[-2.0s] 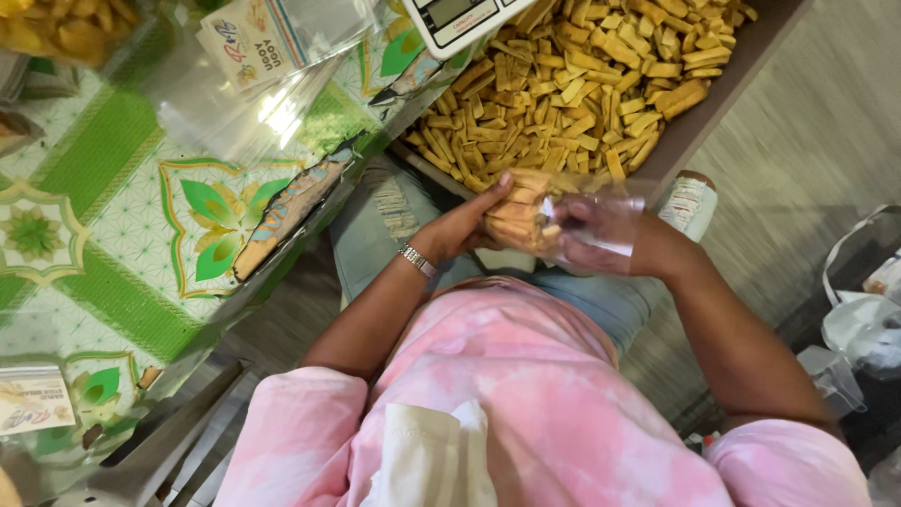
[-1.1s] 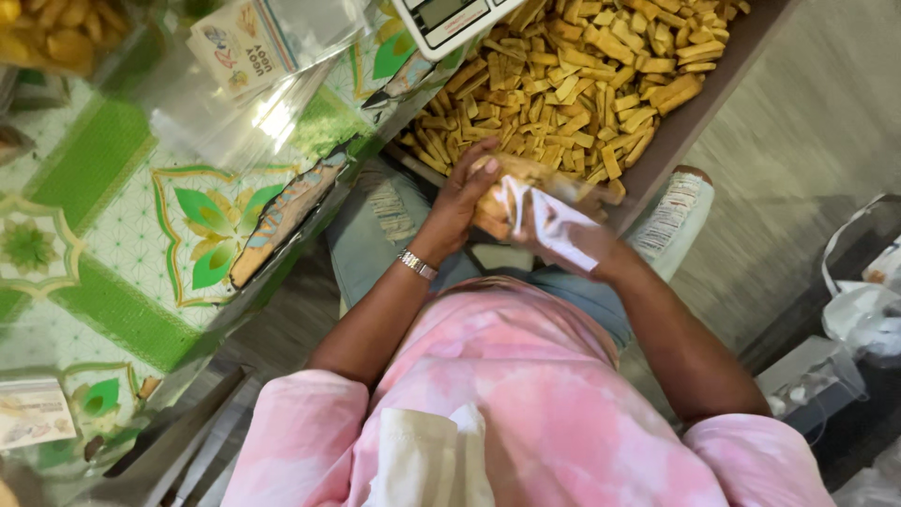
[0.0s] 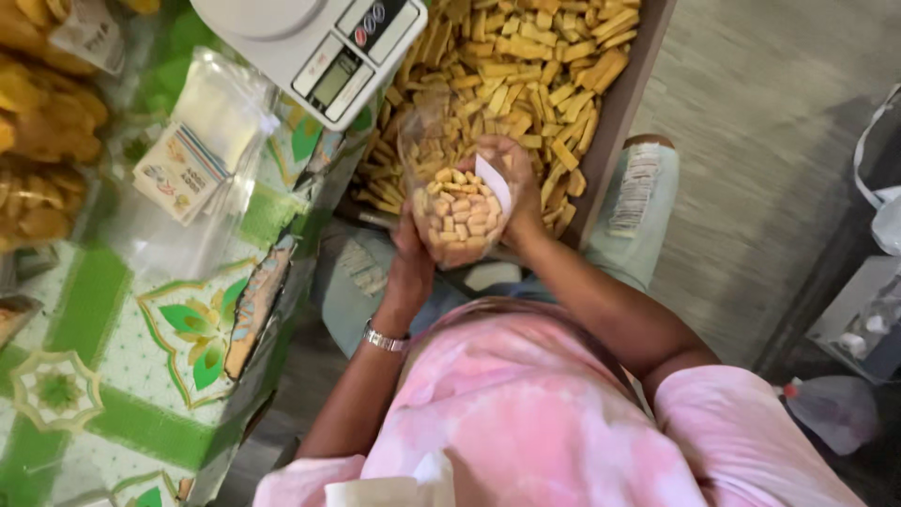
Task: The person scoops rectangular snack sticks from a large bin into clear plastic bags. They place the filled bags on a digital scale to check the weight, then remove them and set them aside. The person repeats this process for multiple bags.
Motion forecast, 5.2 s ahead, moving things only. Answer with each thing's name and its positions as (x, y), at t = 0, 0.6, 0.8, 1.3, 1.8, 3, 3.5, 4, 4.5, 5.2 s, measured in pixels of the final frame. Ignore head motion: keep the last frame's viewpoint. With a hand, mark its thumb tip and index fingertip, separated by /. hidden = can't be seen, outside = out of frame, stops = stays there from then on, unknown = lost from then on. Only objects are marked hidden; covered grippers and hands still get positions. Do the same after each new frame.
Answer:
clear plastic bag of snack sticks: (456, 204) (450, 231) (445, 234) (479, 224) (505, 232) (435, 167) (510, 176) (464, 165) (453, 178) (452, 178)
handful of snack sticks: hidden hidden hidden hidden (569, 101) (574, 94) (554, 101) (536, 108) (555, 95) hidden
left hand: (429, 224)/(424, 186) (452, 278)/(420, 194) (443, 277)/(430, 197) (459, 261)/(441, 192) (479, 262)/(482, 197) (451, 209)/(391, 140) (477, 206)/(486, 142) (476, 206)/(435, 137) (459, 221)/(414, 146) (463, 224)/(415, 144)
right hand: (482, 156)/(483, 148) (592, 123)/(556, 84) (581, 135)/(552, 79) (566, 123)/(564, 78) (544, 110)/(558, 79) (561, 123)/(566, 86) (536, 149)/(544, 112) (527, 130)/(538, 96) (540, 113)/(571, 86) (496, 139)/(511, 104)

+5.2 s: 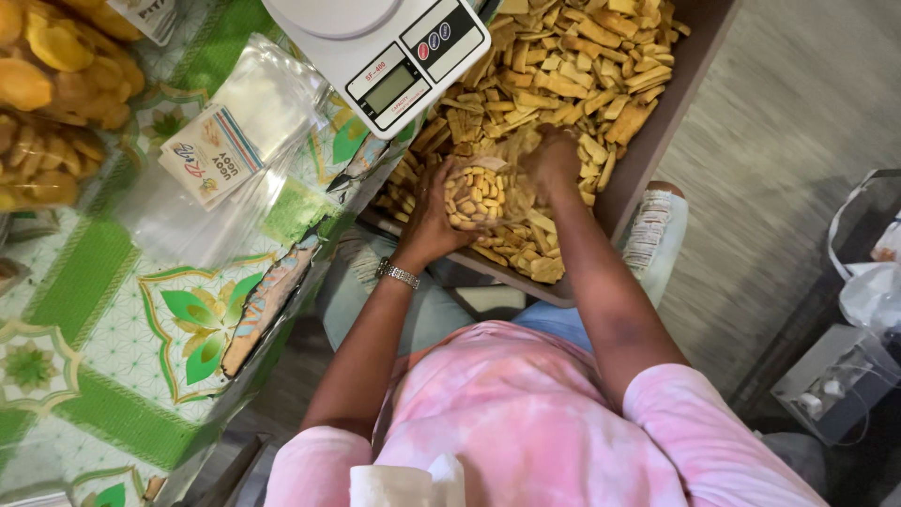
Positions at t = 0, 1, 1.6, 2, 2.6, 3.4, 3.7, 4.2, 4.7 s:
clear plastic bag of snack sticks: (479, 193) (477, 203) (476, 189) (449, 184) (452, 183) (469, 188) stops
handful of snack sticks: hidden (479, 204) (473, 185) hidden hidden hidden hidden hidden hidden
handful of snack sticks: hidden hidden hidden hidden hidden (563, 146) (580, 140) (538, 168) (544, 139)
left hand: (483, 241)/(447, 154) (484, 237)/(452, 153) (483, 227)/(431, 156) (467, 223)/(422, 155) (461, 227)/(417, 158) (473, 223)/(425, 161) (471, 223)/(427, 160) (474, 227)/(426, 158) (480, 230)/(426, 160)
right hand: (521, 158)/(540, 126) (484, 230)/(464, 172) (578, 199)/(590, 180) (528, 196)/(544, 174) (509, 196)/(517, 182) (547, 164)/(569, 149) (559, 156)/(576, 136) (527, 179)/(548, 161) (526, 153)/(551, 136)

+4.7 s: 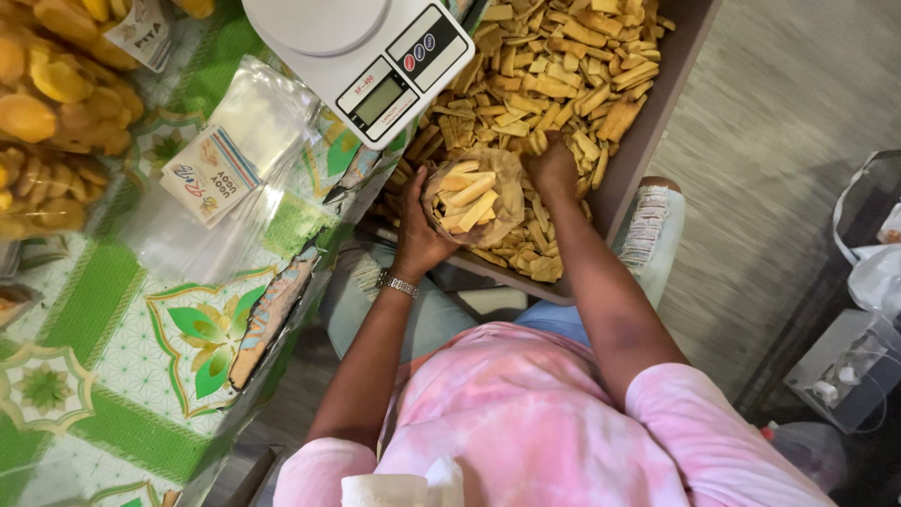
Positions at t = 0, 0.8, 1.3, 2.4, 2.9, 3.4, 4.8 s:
clear plastic bag of snack sticks: (469, 197) (462, 203) (462, 205) (275, 251) (369, 184) (317, 147) outside
handful of snack sticks: (536, 142) (531, 170) (511, 169) (425, 90) hidden hidden (493, 222)
left hand: (477, 233)/(420, 169) (470, 233)/(422, 172) (468, 238)/(423, 173) (378, 259)/(251, 186) (428, 234)/(340, 141) (370, 160)/(274, 98) (238, 46)/outside
right hand: (520, 157)/(543, 140) (509, 202)/(509, 161) (491, 185)/(486, 154) (416, 124)/(396, 68) (452, 178)/(420, 144) (471, 182)/(450, 160) (494, 204)/(485, 197)

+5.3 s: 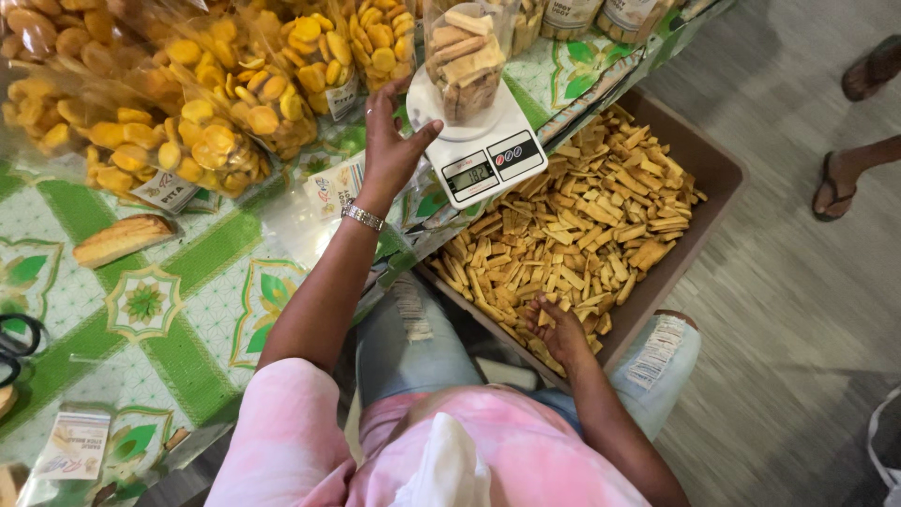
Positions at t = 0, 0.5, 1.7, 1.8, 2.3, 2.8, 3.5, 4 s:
handful of snack sticks: (545, 317) (542, 319) (546, 315) (557, 303) (525, 308) (547, 282) (538, 290) (532, 184)
left hand: (444, 125)/(406, 76) outside unknown
right hand: (544, 298)/(537, 297) (541, 300)/(534, 297) (546, 294)/(537, 296) (555, 294)/(542, 296) (515, 315)/(508, 300) (536, 283)/(522, 269) (525, 291)/(534, 278) (521, 197)/(531, 163)

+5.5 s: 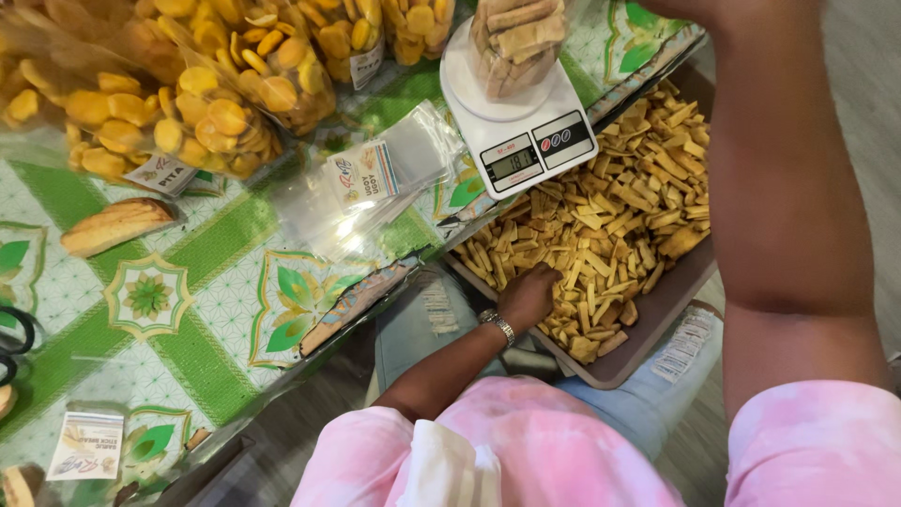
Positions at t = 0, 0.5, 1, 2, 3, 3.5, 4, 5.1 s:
clear plastic bag of snack sticks: hidden hidden (618, 22) (614, 1) stops
empty clear labeled plastic bag: hidden hidden hidden (382, 174) (536, 303) (511, 307) (542, 313) (532, 303)
left hand: (547, 293)/(561, 278) (551, 290)/(563, 277) (549, 292)/(564, 279) (374, 202)/(380, 183) (530, 259)/(529, 253) (499, 240)/(508, 262) (527, 253)/(526, 250) (526, 274)/(533, 278)

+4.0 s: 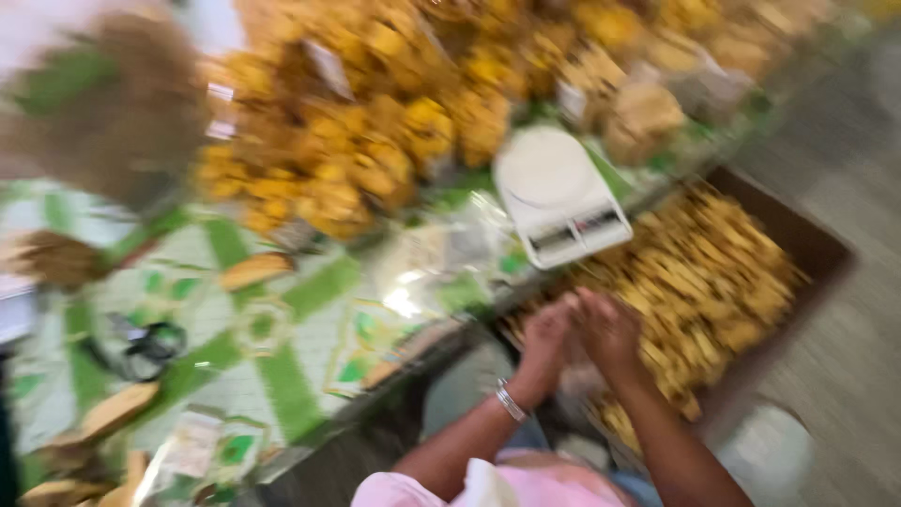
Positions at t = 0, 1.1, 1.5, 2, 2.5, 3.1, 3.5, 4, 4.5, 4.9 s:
empty clear labeled plastic bag: (577, 363) (566, 350) (562, 346) (567, 325) (562, 301) (578, 296) (601, 292) (589, 343) (606, 349) (601, 384)
left hand: (564, 307)/(564, 305) (559, 320)/(567, 326) (552, 315)/(549, 313) (559, 319)/(560, 310) (534, 304)/(540, 279) (579, 342)/(602, 310) (586, 334)/(588, 305) (555, 284)/(568, 284) (541, 306)/(560, 292) (549, 316)/(559, 317)
right hand: (579, 297)/(577, 291) (576, 301)/(576, 301) (567, 300)/(575, 294) (579, 312)/(580, 308) (589, 309)/(580, 295) (577, 316)/(568, 296) (578, 303)/(569, 289) (554, 316)/(541, 308) (575, 327)/(561, 311) (570, 355)/(556, 349)

